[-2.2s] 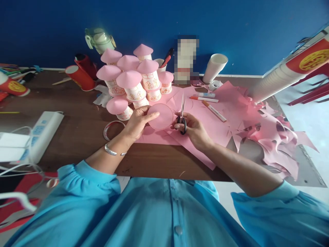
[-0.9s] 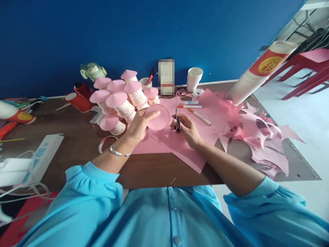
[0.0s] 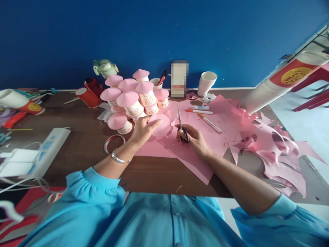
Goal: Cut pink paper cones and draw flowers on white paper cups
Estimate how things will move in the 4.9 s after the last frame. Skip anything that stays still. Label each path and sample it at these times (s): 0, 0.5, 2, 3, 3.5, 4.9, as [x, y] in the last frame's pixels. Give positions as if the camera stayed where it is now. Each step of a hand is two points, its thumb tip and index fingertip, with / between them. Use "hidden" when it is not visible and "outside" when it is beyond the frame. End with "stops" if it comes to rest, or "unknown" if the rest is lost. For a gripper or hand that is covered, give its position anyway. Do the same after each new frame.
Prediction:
black-handled scissors: [181, 128] [179, 129] [175, 133] [175, 133] [175, 134] [178, 130]
left hand: [163, 120]/[156, 127] [158, 122]/[157, 122] [156, 120]/[157, 120] [157, 120]/[159, 122] stops
right hand: [179, 129]/[175, 128] [174, 133]/[174, 129] [176, 140]/[172, 133] [176, 140]/[172, 134] [175, 139]/[171, 134] [174, 135]/[174, 131]

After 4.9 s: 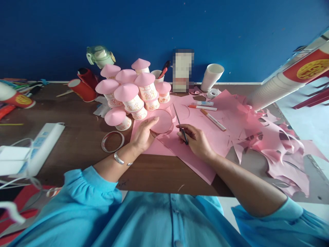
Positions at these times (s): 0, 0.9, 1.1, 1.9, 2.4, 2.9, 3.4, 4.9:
pink paper circle: [161, 121] [165, 124] [166, 124] [168, 133] [176, 143] [160, 121] [158, 118] [160, 120]
black-handled scissors: [180, 127] [186, 123] [185, 123] [183, 126] [187, 124] [188, 124] [180, 130] [179, 131]
left hand: [159, 117]/[161, 119] [155, 115]/[163, 116] [153, 113]/[165, 116] [160, 117]/[172, 124] [175, 150]/[176, 145] [163, 121]/[162, 117] [160, 119]/[158, 112] [163, 120]/[162, 115]
right hand: [177, 133]/[176, 128] [183, 125]/[183, 123] [181, 125]/[183, 124] [176, 136]/[179, 126] [178, 133]/[182, 123] [182, 127]/[184, 122] [173, 136]/[175, 131] [173, 136]/[175, 132]

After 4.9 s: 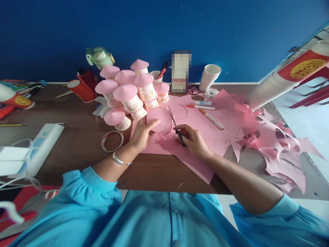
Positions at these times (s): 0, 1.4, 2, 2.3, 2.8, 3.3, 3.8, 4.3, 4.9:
pink paper circle: [159, 119] [156, 115] [156, 114] [166, 127] [172, 138] [171, 137] [172, 134] [168, 118] [170, 123]
black-handled scissors: [177, 130] [198, 125] [200, 127] [203, 127] [199, 126] [197, 126] [200, 127] [202, 122] [185, 119]
left hand: [162, 120]/[161, 115] [158, 116]/[157, 115] [159, 116]/[156, 119] [163, 126]/[165, 125] [163, 130]/[176, 130] [169, 132]/[170, 121] [169, 129]/[166, 123] [164, 124]/[160, 128] [167, 126]/[167, 127]
right hand: [172, 135]/[174, 131] [202, 130]/[200, 126] [211, 128]/[206, 131] [185, 136]/[181, 133] [194, 130]/[187, 131] [200, 129]/[197, 130] [210, 127]/[204, 128] [211, 128]/[205, 121] [176, 128]/[181, 121]

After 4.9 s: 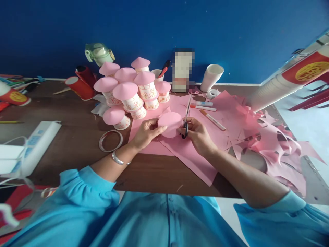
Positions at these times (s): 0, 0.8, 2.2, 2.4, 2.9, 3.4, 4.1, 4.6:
pink paper circle: [170, 123] [162, 120] [163, 123] [163, 123] [163, 124] [159, 119] [174, 128] [176, 147]
black-handled scissors: [186, 120] [190, 131] [184, 136] [184, 136] [184, 137] [193, 127] [205, 125] [209, 124]
left hand: [168, 127]/[167, 127] [161, 121]/[158, 122] [161, 122]/[159, 125] [161, 123]/[159, 126] [162, 123]/[159, 126] [160, 120]/[158, 120] [172, 135]/[170, 132] [160, 143]/[150, 147]
right hand: [177, 129]/[182, 122] [186, 139]/[185, 131] [184, 144]/[181, 138] [184, 144]/[181, 138] [184, 143]/[181, 139] [195, 132]/[194, 125] [211, 124]/[205, 116] [188, 135]/[186, 130]

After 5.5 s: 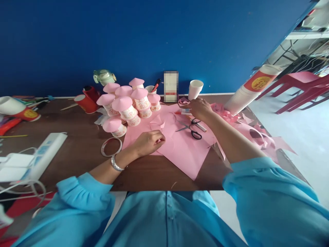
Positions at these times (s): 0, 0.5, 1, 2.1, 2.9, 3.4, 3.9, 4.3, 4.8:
glue stick: [187, 110] [177, 118] [169, 132] [169, 136] [183, 126] [174, 130] [165, 138] stops
translucent glue stick cap: hidden [172, 114] [160, 133] [158, 138] hidden hidden [124, 139] stops
left hand: [164, 141]/[163, 142] [143, 138]/[142, 135] [166, 136]/[166, 131] [159, 135]/[156, 142] [148, 125]/[144, 139] [162, 137]/[160, 126] [165, 140]/[162, 135] stops
right hand: [190, 108]/[187, 107] [177, 122]/[176, 120] [171, 135]/[169, 134] [171, 137]/[169, 135] [180, 131]/[177, 127] [174, 131]/[172, 132] [172, 133]/[171, 147] [171, 134]/[175, 150] [172, 134]/[172, 146]

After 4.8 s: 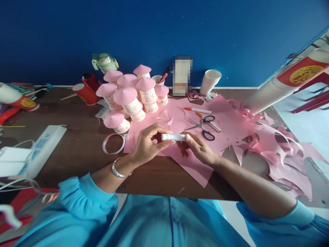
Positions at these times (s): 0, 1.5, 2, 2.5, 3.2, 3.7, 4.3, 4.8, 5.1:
glue stick: [173, 137] [180, 136] [176, 137] [175, 137] [182, 132] [174, 137] [180, 132] [179, 134] [175, 138]
left hand: [174, 141]/[170, 136] [167, 149]/[167, 149] stops
right hand: [184, 135]/[182, 148] [182, 138]/[180, 136] [177, 139]/[175, 139] [174, 139]/[174, 137] [182, 134]/[181, 132] [172, 141]/[172, 138] [179, 135]/[178, 134] [178, 136]/[177, 134] [173, 140]/[172, 137]

